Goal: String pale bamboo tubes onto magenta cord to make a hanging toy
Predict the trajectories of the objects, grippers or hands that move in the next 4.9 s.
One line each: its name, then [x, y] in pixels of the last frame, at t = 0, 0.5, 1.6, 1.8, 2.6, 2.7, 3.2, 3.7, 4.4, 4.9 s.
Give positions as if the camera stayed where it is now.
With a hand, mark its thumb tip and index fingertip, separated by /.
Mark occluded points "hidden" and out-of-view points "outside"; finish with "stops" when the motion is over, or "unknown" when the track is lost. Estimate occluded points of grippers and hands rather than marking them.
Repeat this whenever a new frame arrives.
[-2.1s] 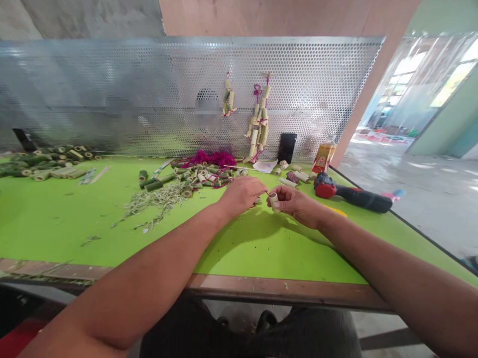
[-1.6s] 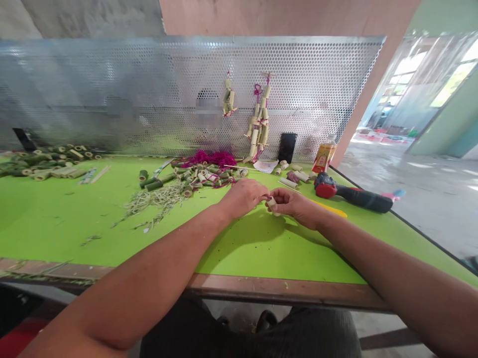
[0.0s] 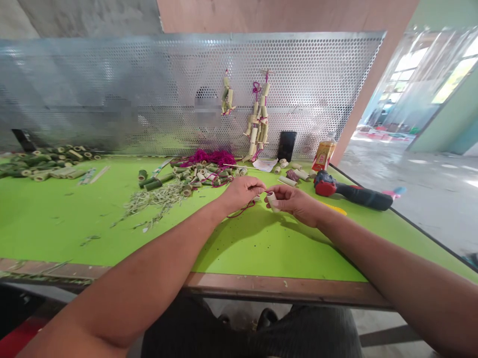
pale bamboo tube: [272, 201] [271, 202] [267, 187] [266, 184] [263, 179] [265, 181] [268, 185] [269, 185] [267, 187] [272, 200]
magenta cord strung with bamboo pieces: [252, 202] [254, 200] [249, 201] [249, 202] [250, 200] [251, 200] [251, 200] [251, 200] [251, 200] [263, 196]
left hand: [263, 189]/[265, 190] [265, 189]/[266, 192] [263, 180]/[260, 188] [261, 177]/[260, 185] [257, 174]/[255, 181] [259, 174]/[254, 183] [262, 177]/[259, 184] [263, 179]/[260, 185] [263, 180]/[258, 186] [272, 199]/[268, 196]
right hand: [271, 205]/[267, 194] [270, 208]/[266, 196] [276, 185]/[272, 193] [277, 188]/[274, 195] [288, 180]/[290, 183] [283, 184]/[284, 185] [274, 188]/[276, 192] [272, 190]/[276, 194] [271, 190]/[274, 185] [266, 204]/[276, 206]

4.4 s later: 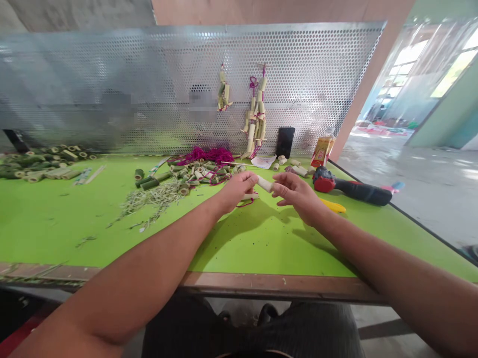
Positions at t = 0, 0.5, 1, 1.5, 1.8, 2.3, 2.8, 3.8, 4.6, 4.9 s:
pale bamboo tube: [265, 184] [270, 197] [273, 192] [271, 194] [271, 195] [272, 196] [269, 186] [270, 190] [253, 173] [253, 173]
magenta cord strung with bamboo pieces: [249, 198] [261, 194] [263, 191] [259, 193] [262, 191] [259, 194] [249, 197] [249, 205] [248, 197] [247, 197]
yellow utility knife: [330, 206] [330, 206] [330, 206] [330, 206] [330, 206] [330, 206] [330, 206] [330, 206] [305, 197] [301, 195]
left hand: [261, 177]/[256, 183] [270, 196]/[266, 193] [265, 200]/[261, 187] [265, 189]/[263, 190] [260, 191]/[261, 195] [267, 198]/[263, 202] [266, 185]/[263, 189] [268, 188]/[264, 185] [248, 163]/[248, 173] [246, 164]/[247, 174]
right hand: [269, 187]/[272, 181] [264, 202]/[274, 203] [268, 199]/[275, 198] [267, 201]/[274, 201] [268, 201]/[276, 201] [267, 201]/[278, 204] [266, 198]/[268, 183] [266, 198]/[274, 192] [286, 186]/[290, 185] [301, 199]/[295, 192]

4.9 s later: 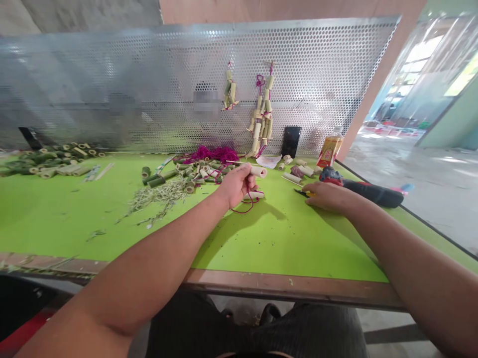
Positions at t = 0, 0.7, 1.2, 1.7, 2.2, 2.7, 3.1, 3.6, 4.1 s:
pale bamboo tube: [259, 172] [262, 178] [267, 181] [270, 183] stops
yellow utility knife: [308, 195] [297, 187] [283, 187] stops
left hand: [252, 163]/[253, 172] [257, 169]/[256, 179] [261, 172]/[259, 182] [264, 173]/[261, 183] [266, 174]/[262, 185] [270, 176]/[264, 187] [267, 174]/[263, 185] stops
right hand: [306, 199]/[300, 192] [284, 187]/[291, 194] [281, 189]/[286, 196] [281, 190]/[285, 196] [279, 190]/[286, 198] [282, 192]/[290, 200] [284, 189]/[293, 200] [280, 190]/[289, 200] [281, 188]/[288, 199]

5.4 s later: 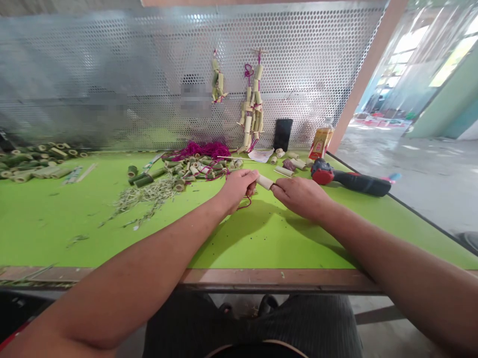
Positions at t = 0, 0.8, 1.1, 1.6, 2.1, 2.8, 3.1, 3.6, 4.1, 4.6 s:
pale bamboo tube: [264, 182] [264, 182] [264, 181] [262, 180] [260, 177] [262, 178] [262, 178] [262, 178] [259, 173] [260, 192]
yellow utility knife: [275, 185] [274, 185] [273, 187] [274, 187] [291, 206] stops
left hand: [260, 172]/[254, 183] [260, 172]/[255, 183] [258, 171]/[254, 181] [257, 168]/[256, 176] [253, 167]/[253, 175] [256, 168]/[256, 177] [257, 168]/[257, 177] [255, 168]/[250, 174] [254, 164]/[254, 167] [258, 186]/[258, 182]
right hand: [274, 186]/[281, 196] [273, 188]/[282, 199] [273, 188]/[283, 199] [272, 190]/[283, 196] [275, 181]/[274, 185] [273, 184]/[268, 187] [275, 183]/[271, 188] [280, 185]/[279, 189] [282, 193]/[274, 182] [281, 182]/[283, 191]

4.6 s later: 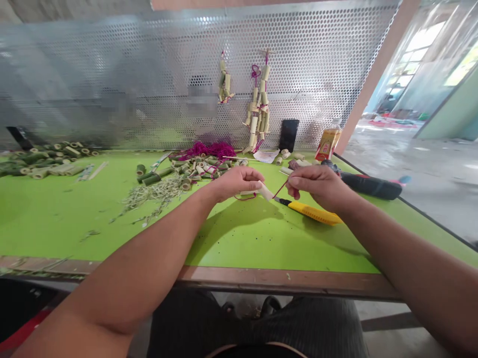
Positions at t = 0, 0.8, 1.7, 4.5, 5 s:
pale bamboo tube: [265, 192] [255, 203] [256, 200] [256, 195] [253, 193]
magenta cord strung with bamboo pieces: [249, 194] [252, 190] [254, 190] [252, 190] [248, 183]
left hand: [264, 187]/[263, 182] [255, 193]/[260, 190] [250, 192]/[265, 185] [249, 193]/[260, 194] [242, 177]/[255, 172]
right hand: [288, 183]/[289, 192] [345, 218]/[341, 231] [384, 238]/[380, 249] [457, 116]/[416, 149] [325, 151]/[323, 154]

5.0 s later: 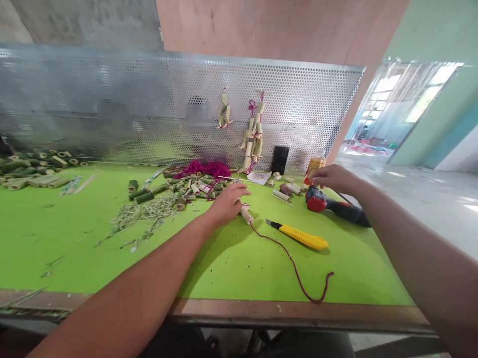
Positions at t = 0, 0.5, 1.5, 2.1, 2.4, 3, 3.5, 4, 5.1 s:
short pale bamboo piece: hidden hidden [291, 172] [276, 173] [260, 194] hidden hidden hidden hidden
left hand: [238, 200]/[250, 195] [245, 202]/[253, 205] [236, 195]/[244, 196] [225, 186]/[228, 184] [223, 185]/[226, 184] [226, 189]/[230, 187] [227, 191]/[232, 189] stops
right hand: [312, 180]/[311, 182] [293, 181]/[293, 180] [288, 176]/[291, 173] [272, 177]/[275, 177] [257, 198]/[261, 198] [245, 194]/[243, 196] [241, 201]/[242, 196] [240, 201]/[241, 197] [292, 174]/[293, 174]

